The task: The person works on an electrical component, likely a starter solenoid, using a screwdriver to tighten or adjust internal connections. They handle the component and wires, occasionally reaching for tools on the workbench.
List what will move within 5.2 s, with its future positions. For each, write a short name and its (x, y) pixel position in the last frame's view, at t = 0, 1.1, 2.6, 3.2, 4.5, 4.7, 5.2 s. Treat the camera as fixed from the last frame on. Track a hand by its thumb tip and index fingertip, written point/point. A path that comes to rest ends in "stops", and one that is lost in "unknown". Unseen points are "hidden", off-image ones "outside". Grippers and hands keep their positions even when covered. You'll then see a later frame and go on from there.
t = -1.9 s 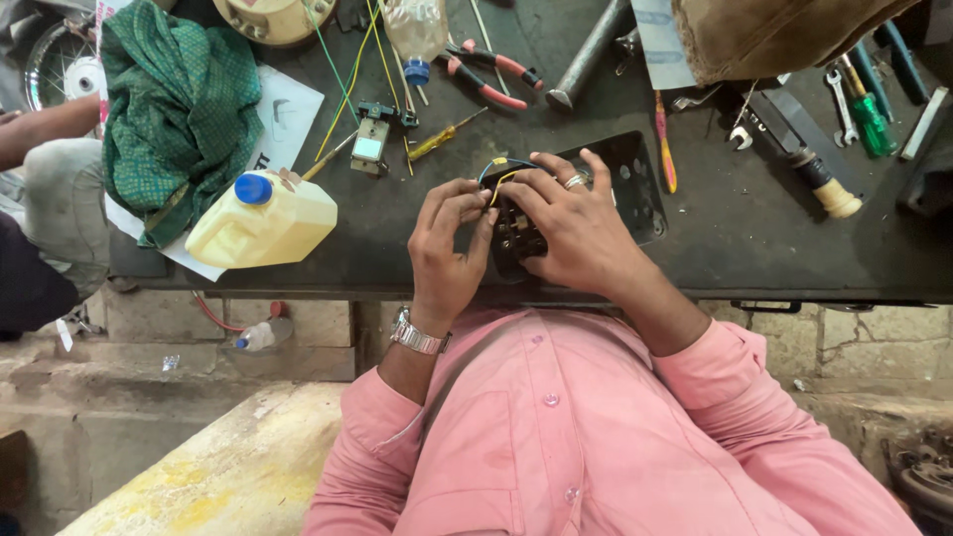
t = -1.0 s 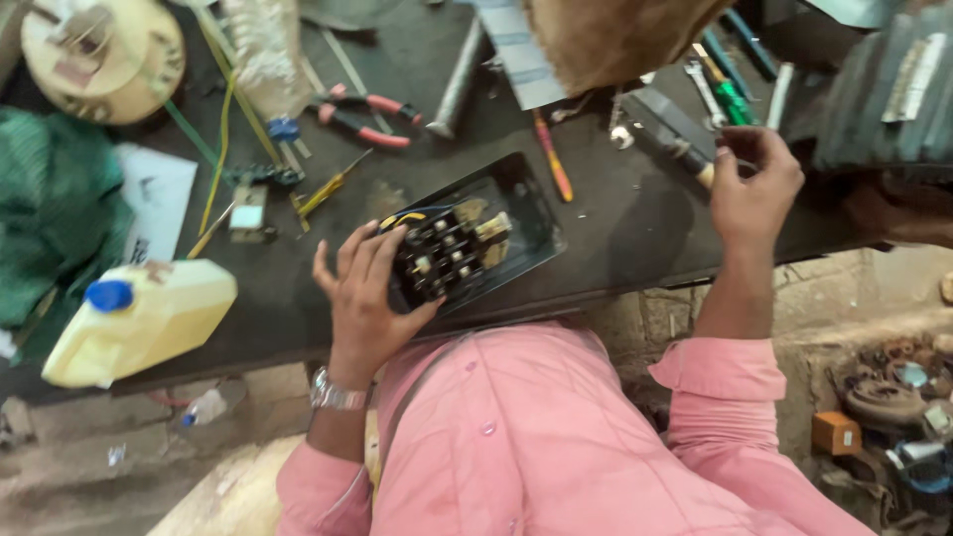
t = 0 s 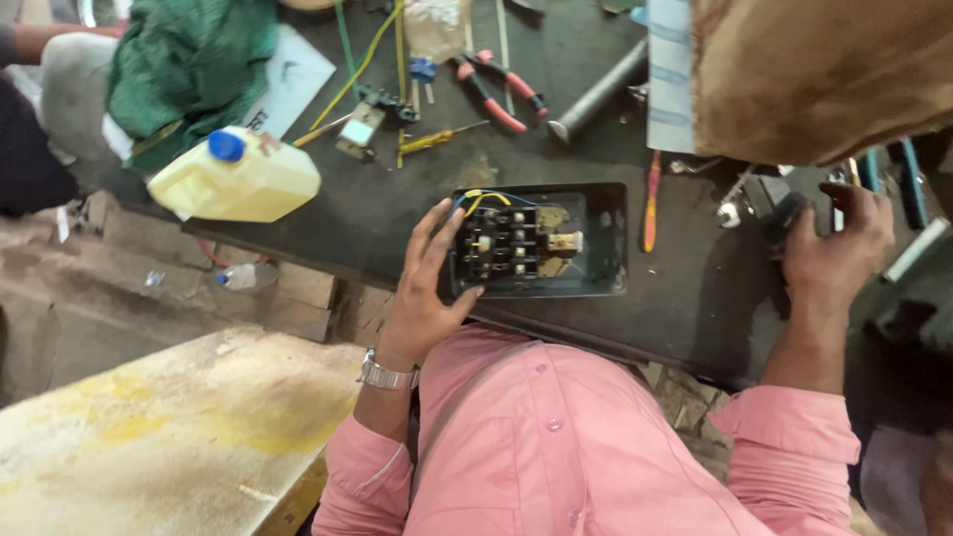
black starter box with contactor and wires: (536, 241) (529, 241) (544, 238) (544, 238) (498, 218) (499, 212) (485, 221)
green-handled screwdriver: (855, 182) (875, 203) (831, 203) (859, 197) (558, 230) (552, 219) (532, 205)
brown canvas tool bag: (819, 74) (793, 67) (739, 92) stops
left hand: (477, 290)/(459, 209) (449, 264)/(447, 187) (435, 253)/(428, 178) (473, 198)/(473, 137) (422, 221)/(419, 188) (423, 234)/(419, 217) (442, 245)/(449, 159)
right hand: (816, 221)/(825, 201) (808, 70)/(866, 88) (829, 221)/(856, 198) (854, 219)/(879, 197) (562, 246)/(624, 192) (553, 233)/(612, 182) (527, 201)/(583, 154)

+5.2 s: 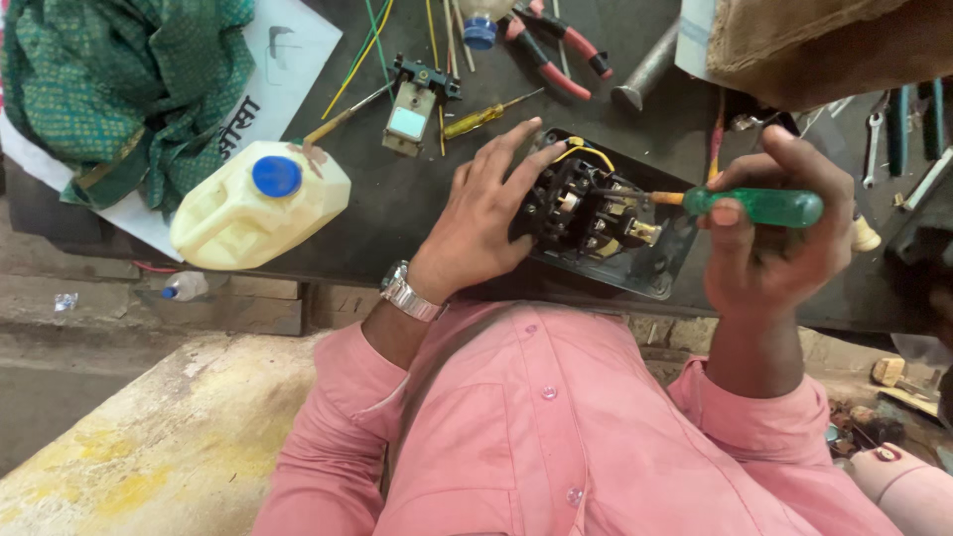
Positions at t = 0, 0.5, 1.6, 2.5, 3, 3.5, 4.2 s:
black starter box with contactor and wires: (608, 213) (609, 209) (619, 208) (619, 208) (623, 208) (618, 204) (630, 214)
green-handled screwdriver: (697, 201) (689, 194) (708, 160) (683, 156) (680, 168) (685, 160) (668, 150)
left hand: (529, 236)/(556, 142) (537, 238)/(568, 155) (540, 243)/(577, 153) (539, 242)/(575, 153) (541, 241)/(582, 148) (527, 251)/(524, 218) (529, 254)/(530, 214)
right hand: (722, 203)/(777, 145) (687, 191)/(754, 169) (683, 135)/(751, 125) (702, 152)/(753, 89) (703, 176)/(739, 115) (740, 173)/(756, 108) (686, 140)/(699, 88)

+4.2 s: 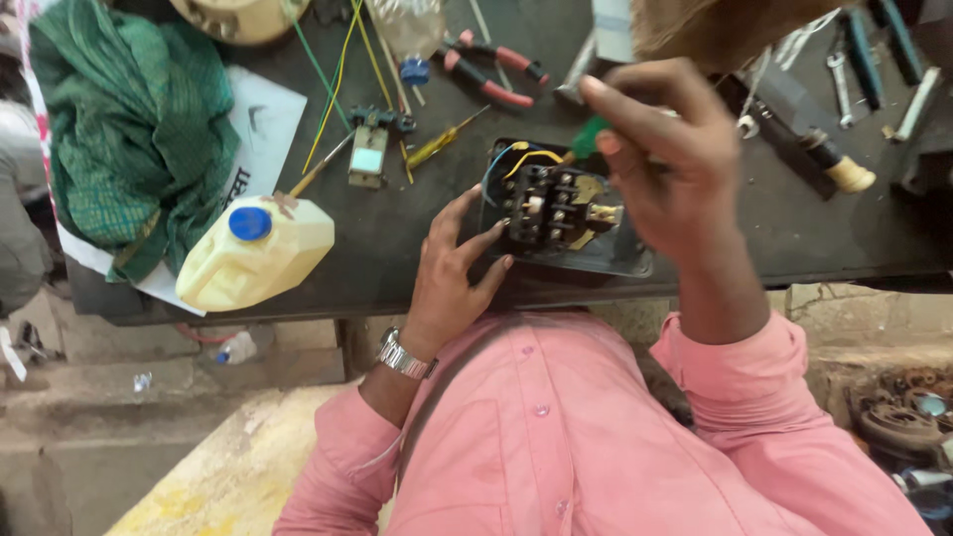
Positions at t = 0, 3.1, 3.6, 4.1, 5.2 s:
black starter box with contactor and wires: (567, 210) hidden hidden (658, 234) (574, 216)

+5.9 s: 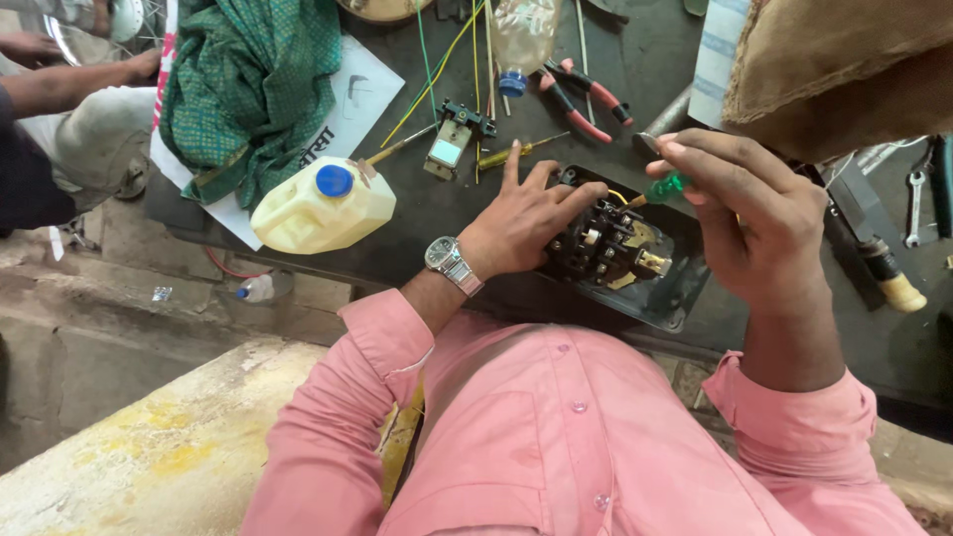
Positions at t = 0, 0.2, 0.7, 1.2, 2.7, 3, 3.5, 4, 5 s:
green-handled screwdriver: (658, 191) (663, 191) (677, 189) (668, 232) hidden hidden (862, 292) hidden hidden
brown canvas tool bag: (841, 71) (841, 71) (841, 71) (841, 71) (841, 71) (841, 71) (841, 71) (904, 17) outside
left hand: (540, 239)/(603, 181) (542, 244)/(601, 182) (541, 240)/(600, 183) (551, 254)/(601, 179) (548, 252)/(596, 186) (545, 252)/(594, 182) (543, 266)/(591, 189) (607, 230)/(654, 164) (685, 87)/(719, 6)
right hand: (690, 164)/(665, 141) (692, 167)/(674, 144) (692, 170)/(693, 148) (687, 215)/(660, 222) (718, 192)/(680, 235) (690, 177)/(664, 210) (827, 245)/(807, 267) (921, 91)/outside outside

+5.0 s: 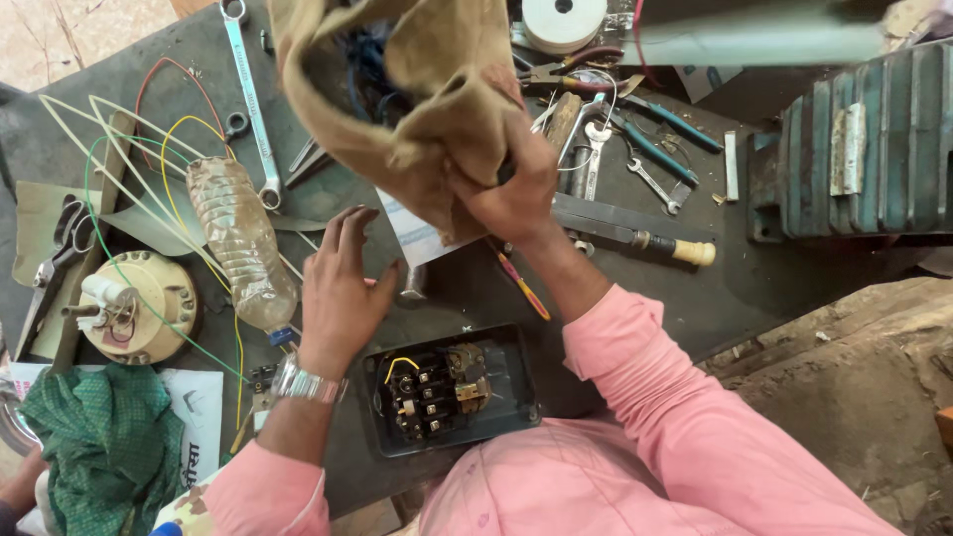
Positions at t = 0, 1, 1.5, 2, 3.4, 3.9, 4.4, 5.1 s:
green-handled screwdriver: hidden hidden hidden hidden hidden (565, 291) (553, 320) (552, 325)
brown canvas tool bag: (410, 97) (701, 124) (687, 114) (673, 104) (406, 54) (405, 130) stops
white paper sheet with blue print: (412, 226) (363, 112) (290, 104) (479, 133) (529, 132) stops
left hand: (396, 266)/(371, 211) (306, 137)/(295, 111) (243, 129)/(224, 91) (457, 199)/(428, 143) (452, 298)/(397, 213) unknown
right hand: (446, 162)/(477, 114) (737, 141)/(847, 72) unknown

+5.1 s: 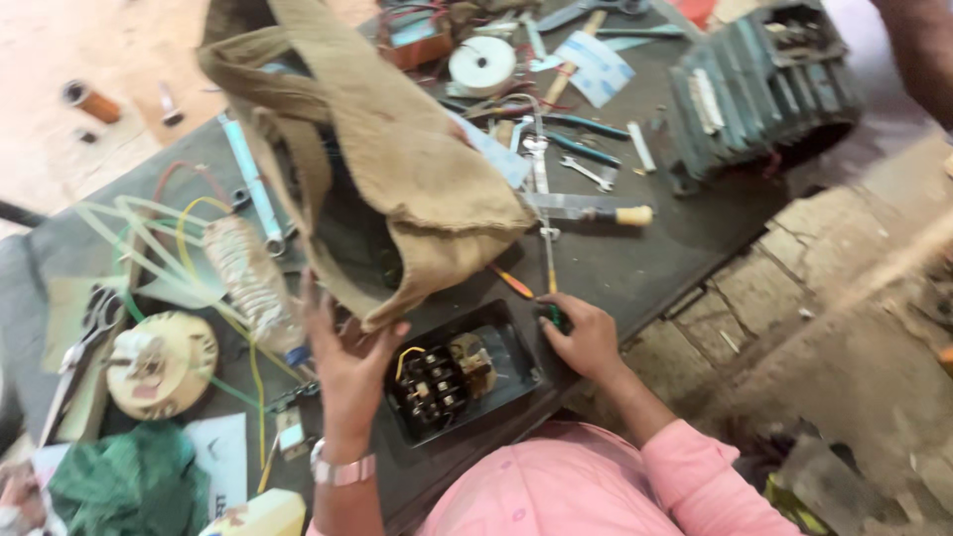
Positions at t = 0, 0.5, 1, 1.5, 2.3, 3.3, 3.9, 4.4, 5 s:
black starter box with contactor and wires: (462, 374) (462, 374) (462, 374) (464, 347) (483, 350) (462, 371) (458, 365) (454, 381) (447, 367)
green-handled screwdriver: (552, 307) (565, 309) (562, 301) (561, 313) (588, 237) (555, 273) (558, 332) (597, 294) (605, 260)
left hand: (396, 328)/(304, 271) (392, 356)/(340, 320) (396, 400)/(377, 380) (410, 405)/(389, 381) (426, 403)/(417, 380) (409, 424)/(403, 404) (411, 424)/(402, 405) (404, 427)/(389, 407) (419, 419)/(389, 423)
right hand: (540, 322)/(538, 302) (552, 319)/(552, 299) (555, 315)/(552, 293) (553, 325)/(552, 305) (579, 240)/(592, 227) (547, 278)/(556, 268) (559, 352)/(556, 310) (609, 312)/(604, 290) (614, 268)/(610, 243)

